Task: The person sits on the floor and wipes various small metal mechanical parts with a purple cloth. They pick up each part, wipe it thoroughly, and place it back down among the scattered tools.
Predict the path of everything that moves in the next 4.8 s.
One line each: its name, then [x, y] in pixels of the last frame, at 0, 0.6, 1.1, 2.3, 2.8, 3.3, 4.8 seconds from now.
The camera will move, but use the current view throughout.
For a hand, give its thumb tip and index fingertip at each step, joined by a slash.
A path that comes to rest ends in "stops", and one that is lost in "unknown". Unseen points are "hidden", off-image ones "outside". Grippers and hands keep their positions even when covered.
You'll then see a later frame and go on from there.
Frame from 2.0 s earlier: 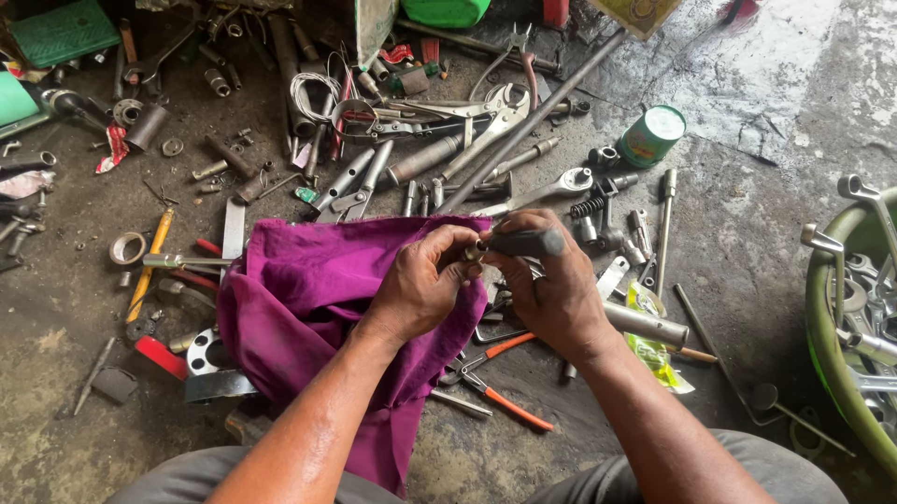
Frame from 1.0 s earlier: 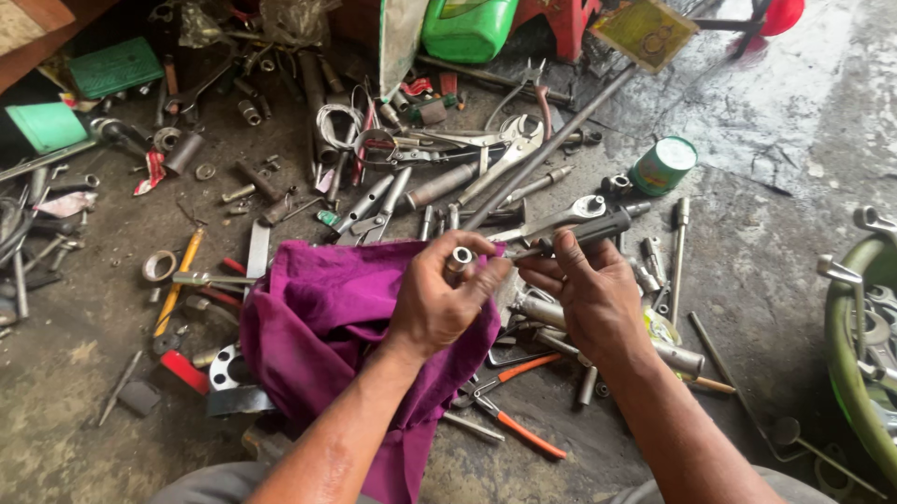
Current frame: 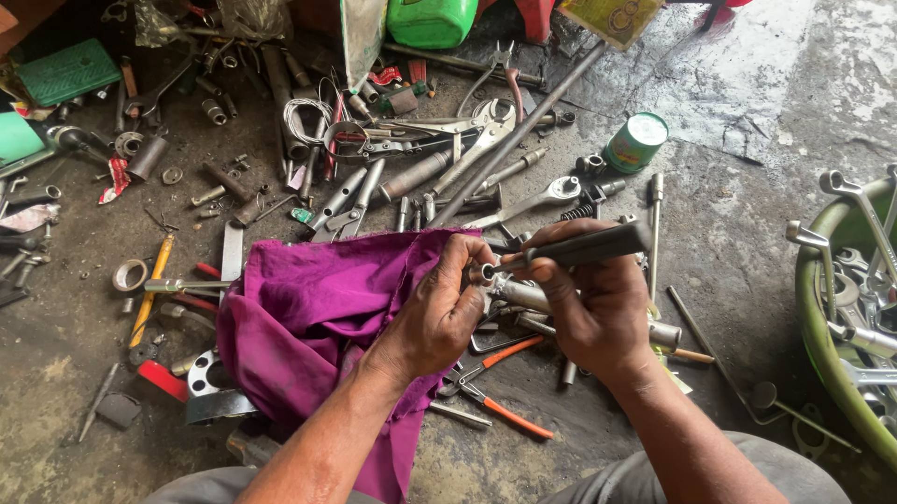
small silver socket: [484, 273] [489, 277] [466, 270] [497, 278] [502, 280] [487, 274] [495, 284]
black-handled screwdriver: [577, 249] [568, 242] [585, 224] [581, 265] [564, 271] [550, 248] [588, 244]
left hand: [477, 287]/[486, 261] [481, 288]/[493, 265] [509, 284]/[496, 260] [509, 286]/[516, 257] [505, 290]/[512, 263] [474, 290]/[501, 271] [484, 296]/[515, 271]
right hand: [538, 270]/[550, 237] [533, 256]/[540, 246] [567, 237]/[554, 230] [544, 282]/[559, 246] [528, 285]/[548, 250] [568, 231]/[545, 241] [561, 273]/[565, 232]

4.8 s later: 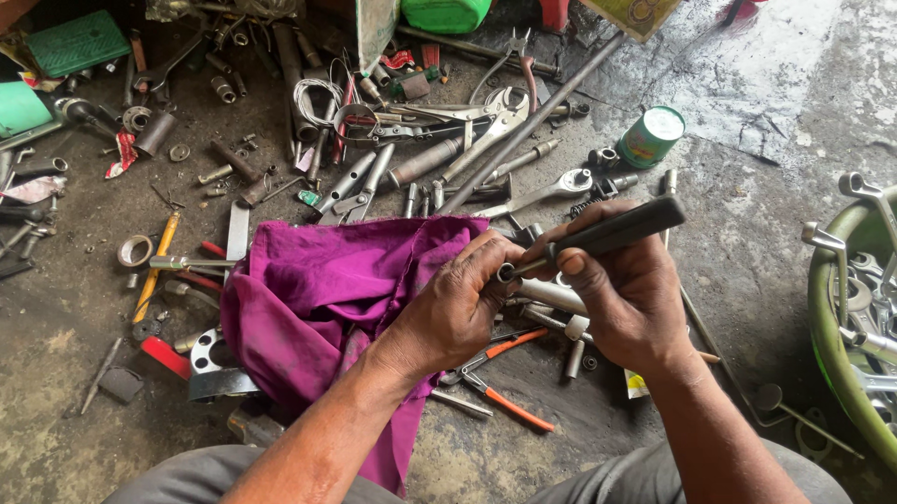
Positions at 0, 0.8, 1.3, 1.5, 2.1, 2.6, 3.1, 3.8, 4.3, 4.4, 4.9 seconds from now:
small silver socket: [505, 273] [485, 256] [474, 272] [489, 290] [502, 278] [504, 287] [481, 266] [491, 268] [505, 269] [507, 271] [467, 250]
black-handled screwdriver: [603, 235] [575, 233] [594, 234] [607, 227] [606, 258] [576, 235] [590, 233] [643, 206] [594, 271] [577, 279] [588, 236]
left hand: [492, 285]/[525, 261] [486, 268]/[506, 261] [521, 271]/[516, 268] [519, 291]/[519, 286] [491, 293]/[515, 268] [499, 291]/[512, 273] [529, 276]/[516, 255] [520, 291]/[511, 258] [499, 281]/[517, 260] [506, 278]/[516, 260] [497, 256]/[489, 239]
right hand: [573, 264]/[580, 222] [603, 226]/[572, 230] [567, 258]/[574, 226] [586, 247]/[585, 221] [563, 283]/[584, 236] [560, 254]/[554, 239] [585, 249]/[579, 228] [632, 233]/[634, 204] [562, 282]/[582, 247] [545, 288]/[567, 249] [605, 232]/[584, 228]

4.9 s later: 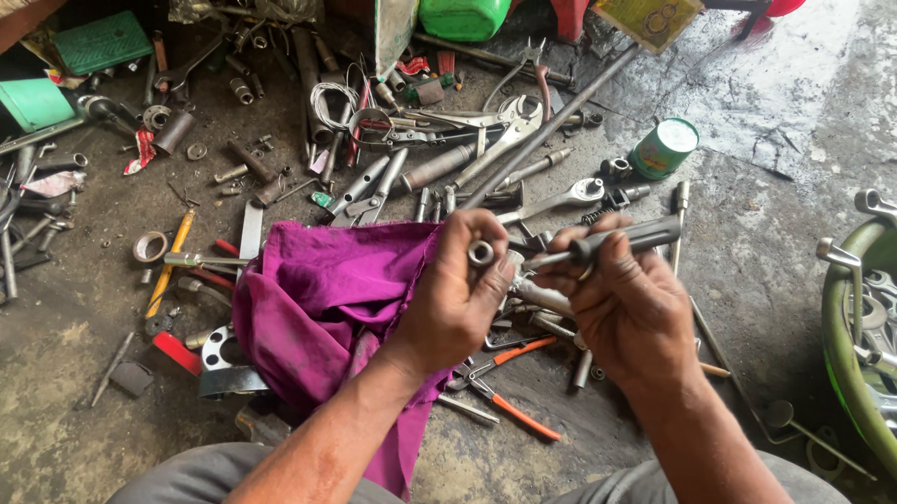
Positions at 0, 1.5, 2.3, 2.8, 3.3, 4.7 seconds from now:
small silver socket: [481, 253] [504, 268] [409, 238] [456, 224] [471, 240] [538, 254]
black-handled screwdriver: [610, 242] [583, 276] [548, 337] [519, 368] stops
purple cloth: [346, 314] [346, 314] [346, 314] [376, 335] [385, 339] [423, 357]
left hand: [511, 261]/[503, 243] [505, 271]/[522, 266] [432, 226]/[430, 205] [461, 240]/[471, 207] [474, 255]/[486, 232] [449, 284]/[456, 263]
right hand: [621, 240]/[599, 235] [549, 282]/[566, 254] [539, 340]/[539, 319] [508, 253]/[503, 250] [500, 246]/[494, 239] [550, 224]/[528, 242]

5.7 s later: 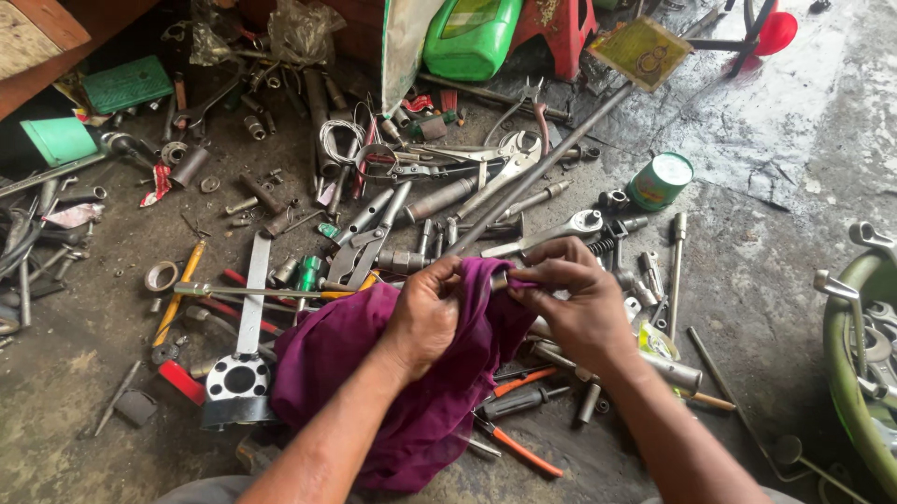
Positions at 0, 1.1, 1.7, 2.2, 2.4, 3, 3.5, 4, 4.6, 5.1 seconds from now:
black-handled screwdriver: [521, 400] [521, 400] [521, 400] [521, 400] [521, 400] hidden hidden [590, 301] [575, 282] [527, 302]
purple cloth: [413, 378] [413, 376] [418, 381] [425, 386] [413, 379] [419, 377] [409, 359] [414, 369] stops
left hand: [477, 281]/[491, 273] [480, 273]/[478, 271] [474, 286]/[488, 285] [473, 280]/[478, 274] [469, 280]/[482, 276] [447, 263]/[463, 253] [396, 232]/[423, 228] [431, 254]/[453, 250] [457, 265]/[475, 263] [448, 252]/[463, 255]
right hand: [516, 296]/[509, 286] [505, 296]/[504, 281] [512, 307]/[497, 295] [513, 289]/[509, 283] [505, 298]/[495, 284] [519, 298]/[538, 284] [518, 405]/[518, 398] [600, 308]/[577, 255] [599, 291]/[616, 266] [526, 324]/[527, 296]

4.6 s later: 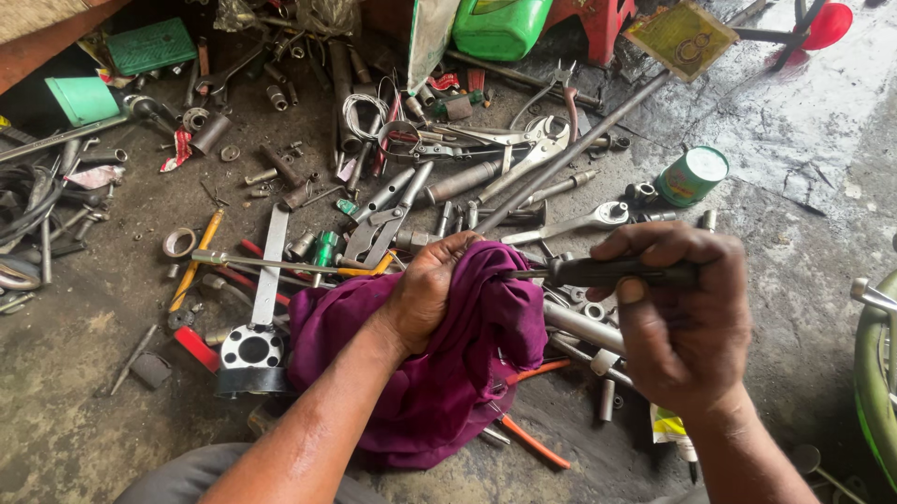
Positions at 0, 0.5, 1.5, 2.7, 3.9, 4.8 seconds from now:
small silver socket: hidden hidden hidden [503, 268] [486, 306] [494, 302]
black-handled screwdriver: [610, 273] [555, 291] [548, 312] [566, 291] hidden hidden
purple cloth: [432, 357] [426, 358] [424, 379] [429, 364] [427, 380] [434, 382]
left hand: [477, 250]/[497, 249] [469, 236]/[483, 241] [487, 276]/[490, 283] [424, 217]/[429, 218] [496, 276]/[484, 292] [499, 286]/[496, 298]
right hand: [630, 285]/[651, 259] [549, 314]/[553, 285] [498, 336]/[543, 311] [521, 296]/[539, 279] [508, 328]/[523, 330] [510, 318]/[529, 323]

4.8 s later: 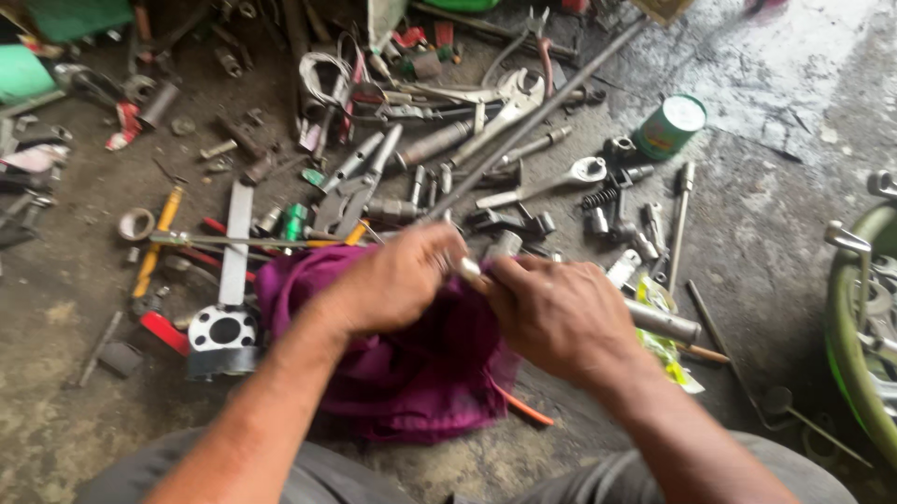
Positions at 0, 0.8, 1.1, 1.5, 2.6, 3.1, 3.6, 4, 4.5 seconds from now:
small silver socket: [467, 267] [427, 236] [450, 233] [447, 245] [451, 251] [458, 246] [462, 256] [465, 263] [492, 254]
black-handled screwdriver: hidden hidden [615, 227] [606, 256] [548, 267] [545, 261] [515, 289] hidden hidden
purple cloth: [406, 353] [429, 340] [419, 340] [419, 340] [418, 342] [416, 340] [400, 350] [383, 349] [432, 351]
left hand: [470, 251]/[468, 264] [419, 215]/[448, 216] [440, 213]/[464, 216] [437, 221]/[457, 232] [478, 245]/[476, 251] [486, 255]/[486, 248] [483, 252]/[463, 279] [468, 217]/[462, 237] [499, 259]/[500, 247]
right hand: [484, 283]/[504, 287] [553, 261]/[531, 291] [603, 238]/[637, 221] [580, 281]/[601, 269] [542, 285]/[515, 241] [548, 275]/[520, 246] [492, 289]/[485, 273] [461, 310]/[468, 258] [525, 251]/[489, 273]

